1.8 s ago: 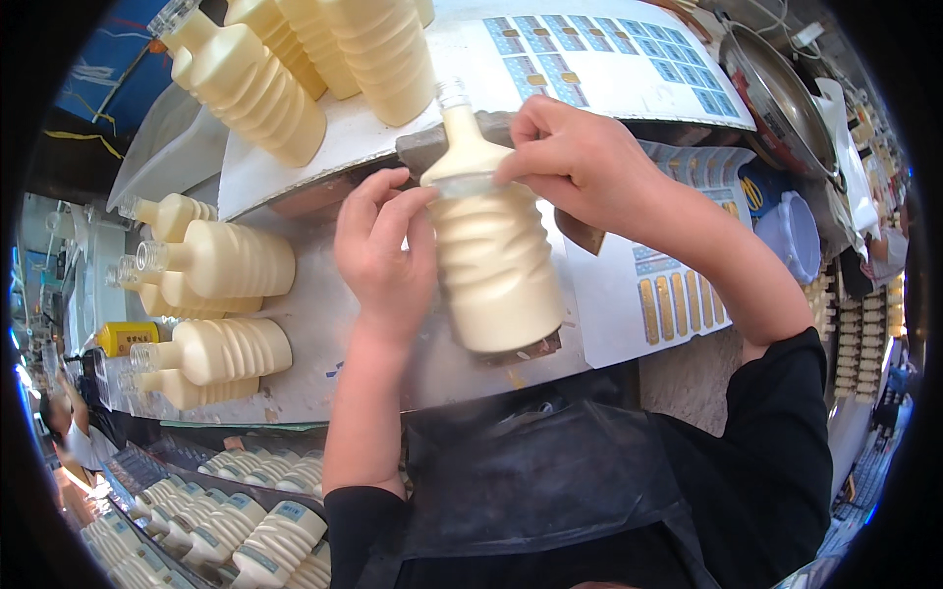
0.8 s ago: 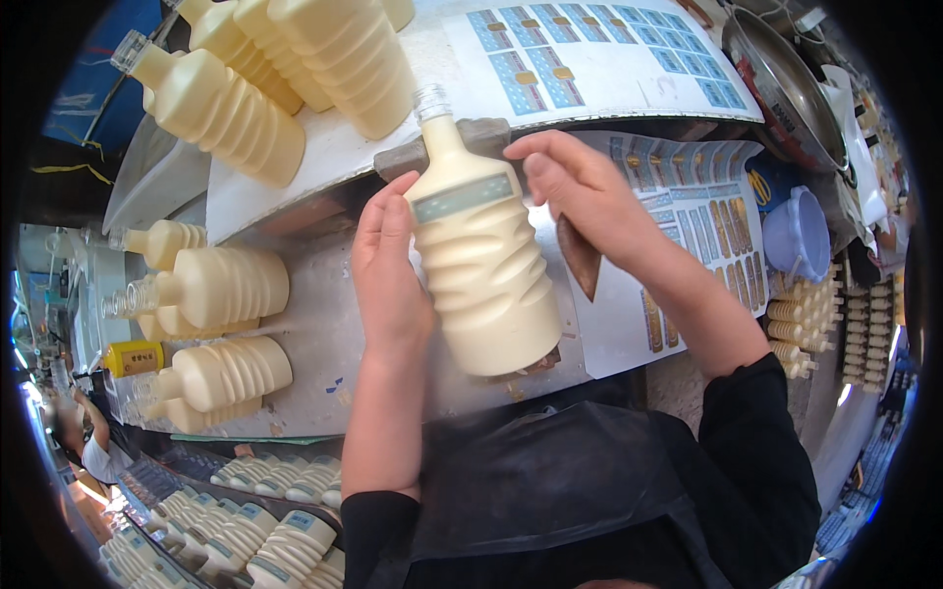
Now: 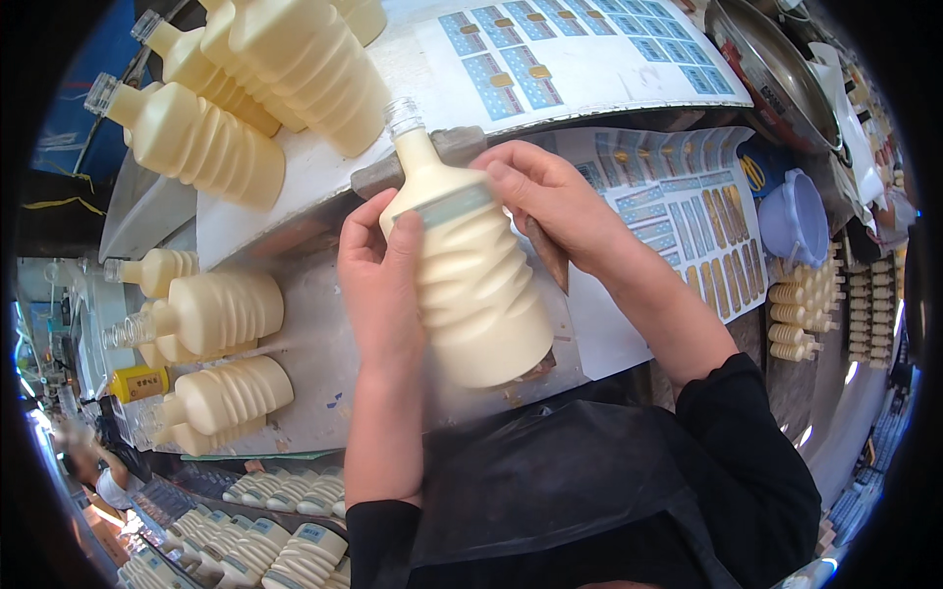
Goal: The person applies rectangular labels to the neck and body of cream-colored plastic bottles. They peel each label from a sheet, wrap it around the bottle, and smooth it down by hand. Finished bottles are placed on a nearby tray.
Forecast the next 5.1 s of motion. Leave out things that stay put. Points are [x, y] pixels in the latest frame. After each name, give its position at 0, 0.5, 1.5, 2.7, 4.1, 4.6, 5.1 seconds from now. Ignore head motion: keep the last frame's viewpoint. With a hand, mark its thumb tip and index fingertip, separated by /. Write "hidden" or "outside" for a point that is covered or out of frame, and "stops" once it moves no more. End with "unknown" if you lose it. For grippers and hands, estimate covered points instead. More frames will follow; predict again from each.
brown flat scraper: [550, 253] [544, 245] [540, 266] [570, 263] [553, 301] [536, 278] [537, 278]
blue strip label: [451, 206] [444, 210] [443, 214] [469, 202] [433, 220] stops
left hand: [395, 210]/[395, 194] [385, 217]/[388, 199] [383, 213]/[394, 198] [458, 251]/[411, 214] [403, 261]/[389, 219] [395, 223]/[384, 206] [404, 224]/[384, 206]
right hand: [485, 165]/[470, 174] [477, 169]/[471, 177] [471, 184]/[471, 179] [509, 192]/[496, 180] [502, 211]/[474, 187] [470, 196]/[476, 182] [472, 195]/[476, 180]

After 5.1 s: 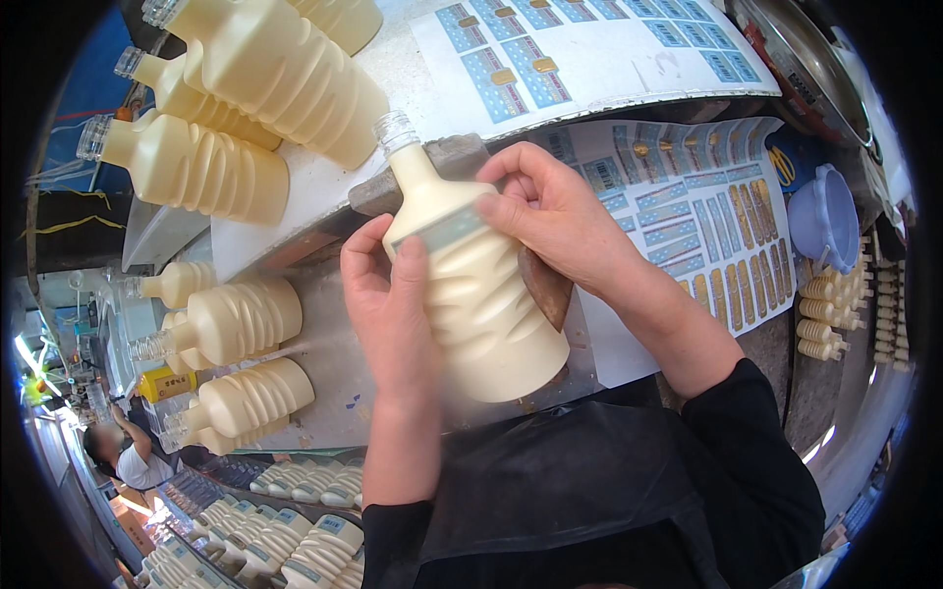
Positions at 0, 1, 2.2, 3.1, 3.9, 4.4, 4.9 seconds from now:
brown flat scraper: [547, 289] [544, 294] [573, 306] [558, 282] [557, 275] [442, 213] [513, 217]
left hand: [406, 238]/[388, 218] [424, 231]/[402, 216] [446, 271]/[417, 216] [402, 229]/[405, 213] [382, 229]/[405, 212] [397, 226]/[401, 211] [395, 229]/[400, 212]
right hand: [477, 204]/[482, 186] [469, 207]/[482, 193] [523, 202]/[494, 185] [484, 201]/[492, 182] [496, 183]/[490, 174] [465, 212]/[454, 175] [522, 196]/[513, 159]

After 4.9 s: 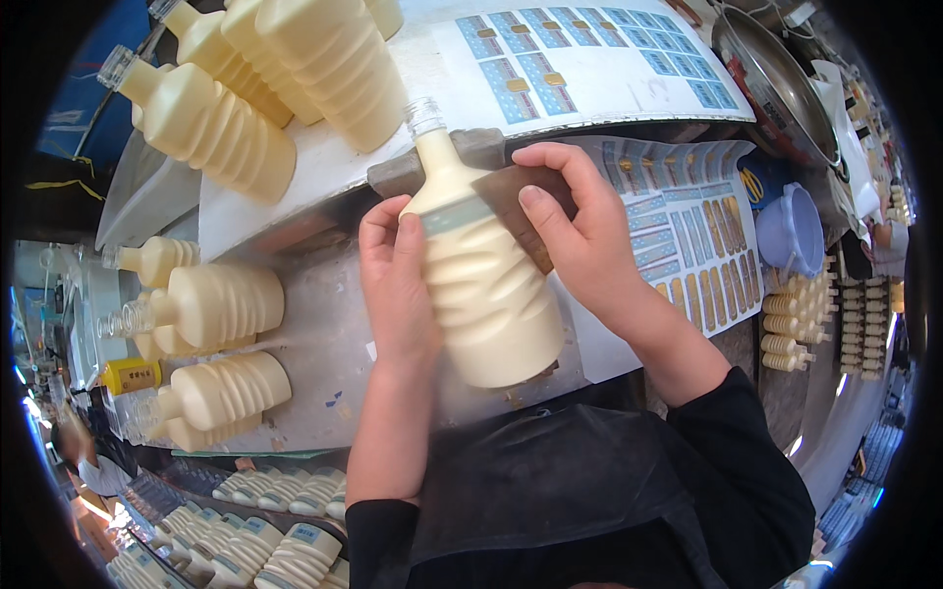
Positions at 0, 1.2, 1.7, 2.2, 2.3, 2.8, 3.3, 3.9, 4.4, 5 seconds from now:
cream ribbed bottle: [480, 274] [486, 273] [481, 273] [495, 306] [496, 307] [488, 268] [476, 272] [474, 271] [475, 269] [480, 264]
brown flat scraper: [523, 209] [458, 154] [530, 138] [397, 154] [397, 153] [507, 151] [637, 211] [656, 141] hidden hidden
blue barcode label: [703, 94] [703, 94] [703, 94] [703, 94] [703, 94] [703, 94] [703, 94] [650, 62] [642, 97] [515, 356]
left hand: [405, 215]/[409, 201] [422, 221]/[415, 202] [446, 243]/[407, 204] [504, 251]/[420, 195] [503, 251]/[423, 199] [413, 213]/[425, 202] [409, 273]/[396, 249] [488, 331]/[413, 282] [482, 333]/[411, 284] [469, 342]/[426, 291]
right hand: [534, 190]/[526, 157] [475, 147]/[468, 103] [538, 133]/[537, 88] [419, 174]/[408, 133] [418, 176]/[406, 134] [524, 160]/[524, 115] [622, 132]/[611, 145] [665, 82]/[655, 65] [657, 126]/[656, 121] [554, 365]/[541, 356]

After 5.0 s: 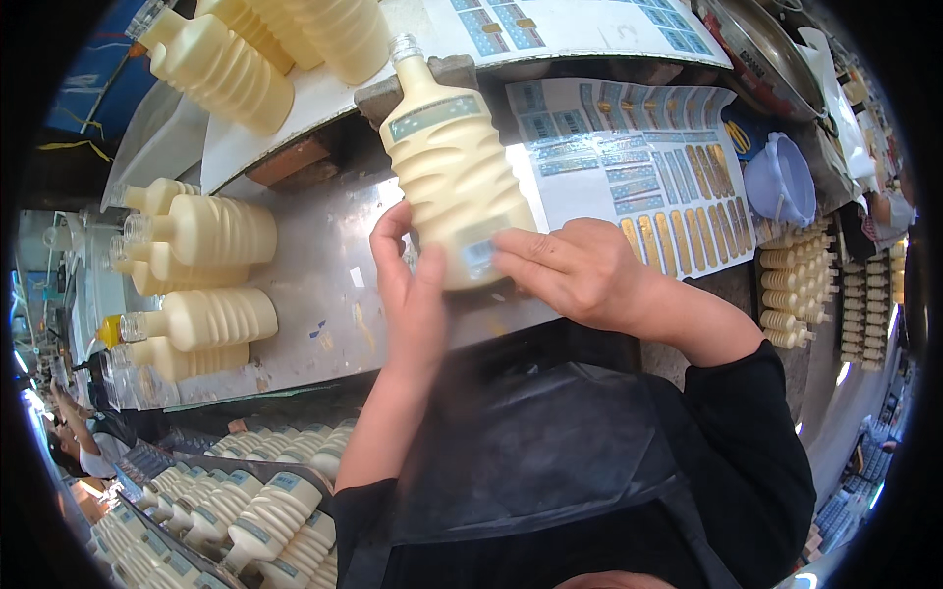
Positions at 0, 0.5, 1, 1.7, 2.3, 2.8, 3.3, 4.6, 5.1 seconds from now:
brown flat scraper: hidden hidden [552, 303] [567, 294] [556, 308] [554, 308] [561, 270] [472, 255] [481, 285]
left hand: [443, 246]/[407, 207] [466, 244]/[406, 206] [477, 254]/[403, 206] [460, 254]/[397, 207] [470, 250]/[403, 204] [474, 254]/[404, 207] [474, 254]/[404, 207] [426, 240]/[411, 204] [418, 247]/[415, 211]
right hand: [529, 272]/[514, 256] [536, 287]/[528, 269] [498, 244]/[526, 189] [508, 235]/[522, 190] [502, 249]/[520, 193] [499, 247]/[522, 194] [525, 212]/[523, 191] [501, 288]/[485, 273] [500, 319]/[484, 307]

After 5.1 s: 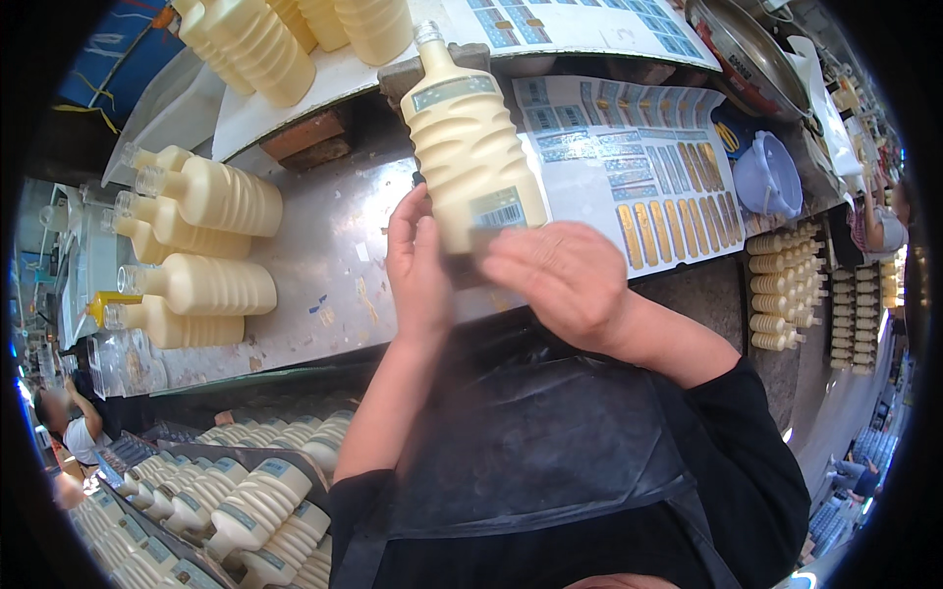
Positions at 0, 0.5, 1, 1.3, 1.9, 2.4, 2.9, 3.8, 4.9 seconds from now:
cream ribbed bottle: [470, 156] [466, 156] [466, 154] [469, 154] [472, 157] [454, 175] [381, 269] hidden hidden
brown flat scraper: [494, 243] [509, 241] [542, 194] [523, 182] [529, 214] [534, 241] [523, 261] [311, 201] [405, 130]
blue strip label: [452, 93] [449, 92] [452, 93] [454, 92] [455, 96] [426, 131] [401, 267] hidden hidden
blue barcode label: [498, 214] [493, 209] [504, 216] [499, 218] [501, 219] [510, 240] [485, 283] hidden hidden
left hand: [427, 217]/[425, 185] [469, 226]/[423, 191] [483, 204]/[415, 178] [464, 203]/[419, 179] [398, 119]/[402, 102] [392, 78]/[407, 78] [327, 236]/[285, 229] unknown
right hand: [510, 279]/[497, 263] [513, 243]/[516, 213] [549, 187]/[563, 161] [537, 180]/[542, 148] [493, 293]/[474, 276] [547, 274]/[530, 265] [539, 257]/[527, 247] [313, 198]/[280, 180] [409, 103]/[375, 106]

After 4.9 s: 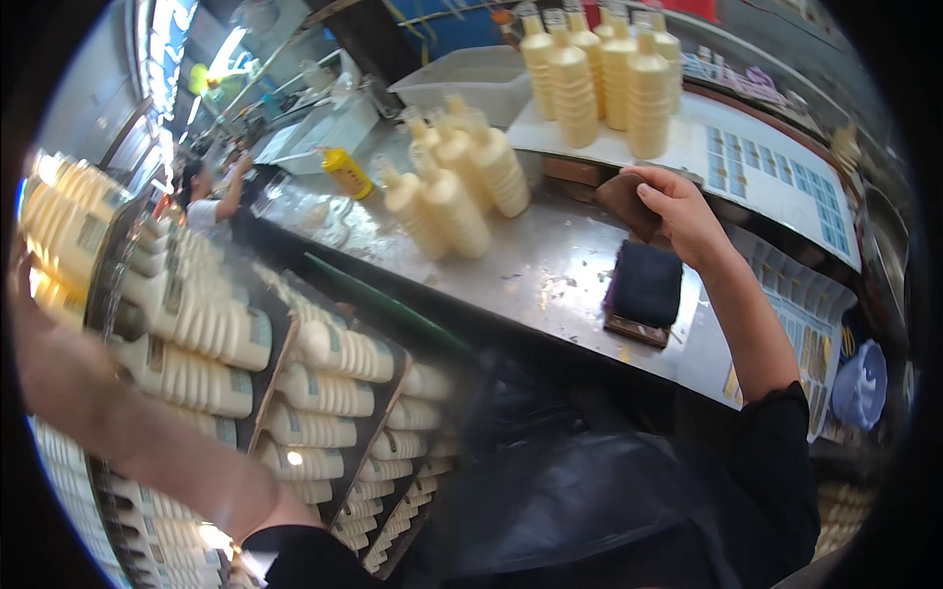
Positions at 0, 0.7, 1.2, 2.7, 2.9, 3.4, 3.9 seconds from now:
cream ribbed bottle: [647, 99] [647, 99] [647, 94] [651, 238] stops
brown flat scraper: [629, 203] [715, 316] [717, 305] hidden hidden [722, 393] [702, 360]
gold strip label: [736, 358] [736, 358] [736, 358] [736, 358] [740, 360] [718, 316] [679, 254]
right hand: [639, 188]/[619, 178] [690, 260]/[676, 276] [710, 247]/[699, 248] [713, 416]/[721, 399] [713, 417]/[718, 403] [723, 337]/[714, 335] [694, 304]/[701, 258]

